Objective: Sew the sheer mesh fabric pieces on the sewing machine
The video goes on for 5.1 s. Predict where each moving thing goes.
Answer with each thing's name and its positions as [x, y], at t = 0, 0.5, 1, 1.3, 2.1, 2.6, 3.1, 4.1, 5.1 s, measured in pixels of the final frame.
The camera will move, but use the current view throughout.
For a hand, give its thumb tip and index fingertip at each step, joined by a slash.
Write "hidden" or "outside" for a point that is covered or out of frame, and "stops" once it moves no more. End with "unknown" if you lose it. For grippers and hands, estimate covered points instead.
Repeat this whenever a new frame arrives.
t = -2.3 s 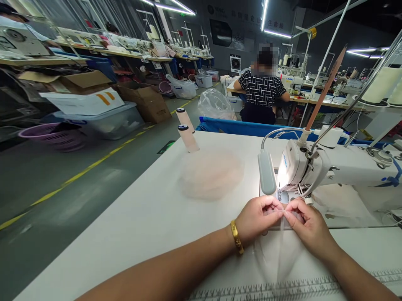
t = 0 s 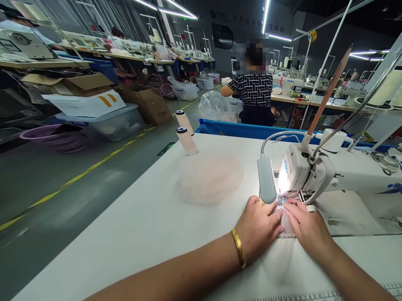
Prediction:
sheer pale pink mesh piece: [282, 234] [281, 229] [290, 213] [291, 213] [285, 223] [284, 217] [285, 218] [283, 214] [277, 208]
left hand: [281, 227]/[280, 218] [275, 279]/[280, 231] [272, 213]/[276, 215] [275, 215]/[276, 220] [279, 230]/[280, 237] [275, 215]/[280, 221] [273, 219]/[281, 226] [272, 218]/[276, 224] [276, 218]/[269, 209]
right hand: [292, 210]/[283, 207] [284, 249]/[280, 224] [298, 211]/[292, 219] [300, 207]/[293, 217] [291, 231]/[289, 238] [284, 228]/[279, 219] [300, 226]/[284, 230] [300, 222]/[284, 221] [300, 219]/[282, 207]

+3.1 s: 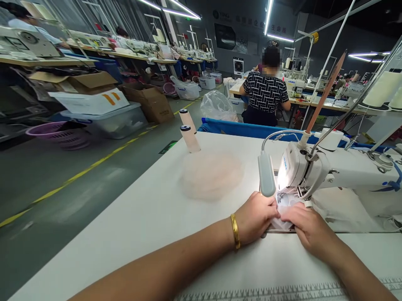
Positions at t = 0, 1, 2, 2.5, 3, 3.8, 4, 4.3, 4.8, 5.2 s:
sheer pale pink mesh piece: [283, 215] [282, 211] [276, 205] [281, 217] [282, 214] [280, 210] [279, 205] [278, 200] [273, 202] [263, 224]
left hand: [272, 215]/[279, 222] [271, 214]/[274, 220] [275, 215]/[268, 205] [272, 225]/[273, 229] [275, 222]/[275, 223] [271, 219]/[275, 225] [273, 214]/[273, 220] [274, 205]/[273, 212] [271, 222]/[266, 211] [254, 208]/[256, 200]
right hand: [298, 222]/[282, 226] [298, 219]/[282, 218] [298, 215]/[281, 204] [295, 222]/[285, 228] [300, 215]/[289, 219] [294, 219]/[281, 220] [297, 216]/[282, 213] [297, 212]/[281, 199] [292, 219]/[274, 209] [278, 245]/[264, 248]

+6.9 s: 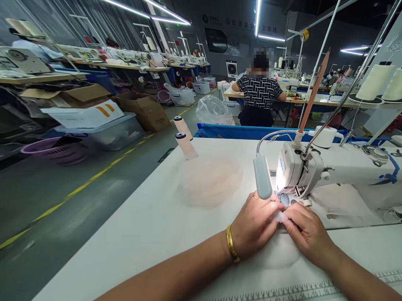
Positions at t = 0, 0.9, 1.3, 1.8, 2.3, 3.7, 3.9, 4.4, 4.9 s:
sheer pale pink mesh piece: [280, 236] [280, 237] [280, 237] [280, 238] [298, 265] [283, 219] [285, 218] [284, 215] [284, 210]
left hand: [274, 218]/[286, 211] [274, 213]/[281, 217] [275, 212]/[280, 215] [273, 214]/[276, 219] [297, 257]/[291, 258] [283, 228]/[279, 225] [283, 230]/[280, 220] [283, 227]/[281, 216] [281, 225]/[282, 216]
right hand: [287, 219]/[282, 226] [286, 219]/[282, 227] [287, 220]/[283, 227] [286, 220]/[282, 216] [302, 255]/[306, 268] [292, 215]/[279, 216] [293, 212]/[279, 210] [294, 209]/[282, 204] [283, 236]/[282, 225]

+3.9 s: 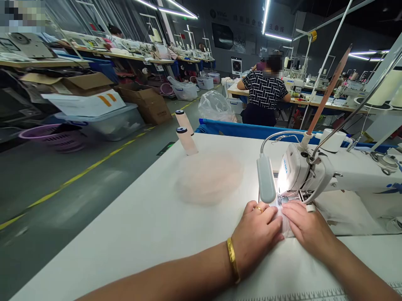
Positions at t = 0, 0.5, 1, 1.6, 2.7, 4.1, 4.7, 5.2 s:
sheer pale pink mesh piece: [285, 222] [284, 218] [284, 213] [292, 213] [284, 217] [276, 208] [280, 216] [278, 213]
left hand: [282, 234]/[279, 224] [282, 231]/[280, 218] [280, 228]/[282, 219] [280, 217]/[277, 217] [274, 218]/[277, 223] [277, 231]/[265, 226] [275, 233]/[274, 235] [275, 230]/[277, 233]
right hand: [294, 216]/[279, 212] [295, 213]/[282, 206] [283, 241]/[282, 228] [301, 205]/[292, 211] [290, 231]/[283, 226] [293, 225]/[281, 215] [295, 228]/[282, 228] [295, 222]/[281, 221]

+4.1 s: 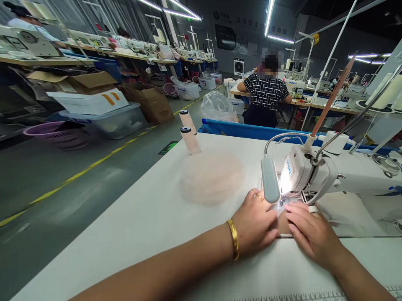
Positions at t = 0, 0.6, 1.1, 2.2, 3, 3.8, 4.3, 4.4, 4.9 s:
sheer pale pink mesh piece: [278, 208] [282, 216] [280, 214] [277, 202] [219, 216] [212, 172] hidden hidden hidden
sheer pale pink mesh piece: hidden hidden hidden hidden hidden hidden [341, 206] [342, 206] [292, 243]
left hand: [278, 231]/[267, 226] [277, 233]/[276, 235] [277, 230]/[279, 233] [271, 207]/[270, 211] [219, 192]/[213, 193] unknown
right hand: [294, 226]/[283, 215] [296, 228]/[283, 228] [297, 223]/[283, 222] [295, 217]/[282, 210] [228, 209]/[240, 212] [241, 178]/[242, 170] [349, 219]/[340, 216] [338, 227]/[331, 227] [296, 233]/[287, 223]

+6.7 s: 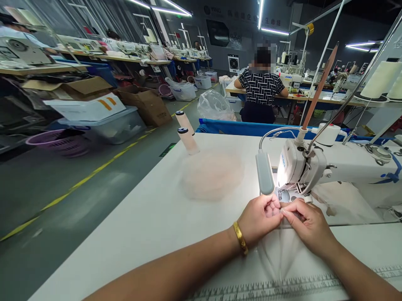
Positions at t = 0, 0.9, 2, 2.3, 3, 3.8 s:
left hand: [284, 216]/[277, 211] [285, 215]/[276, 212] [286, 214]/[285, 211] [286, 213]/[281, 213] [283, 211]/[286, 213] [285, 218]/[286, 214]
right hand: [286, 212]/[285, 218] [286, 212]/[285, 218] [287, 208]/[286, 215] [287, 208]/[287, 215] [286, 209]/[283, 207] [287, 209]/[287, 216]

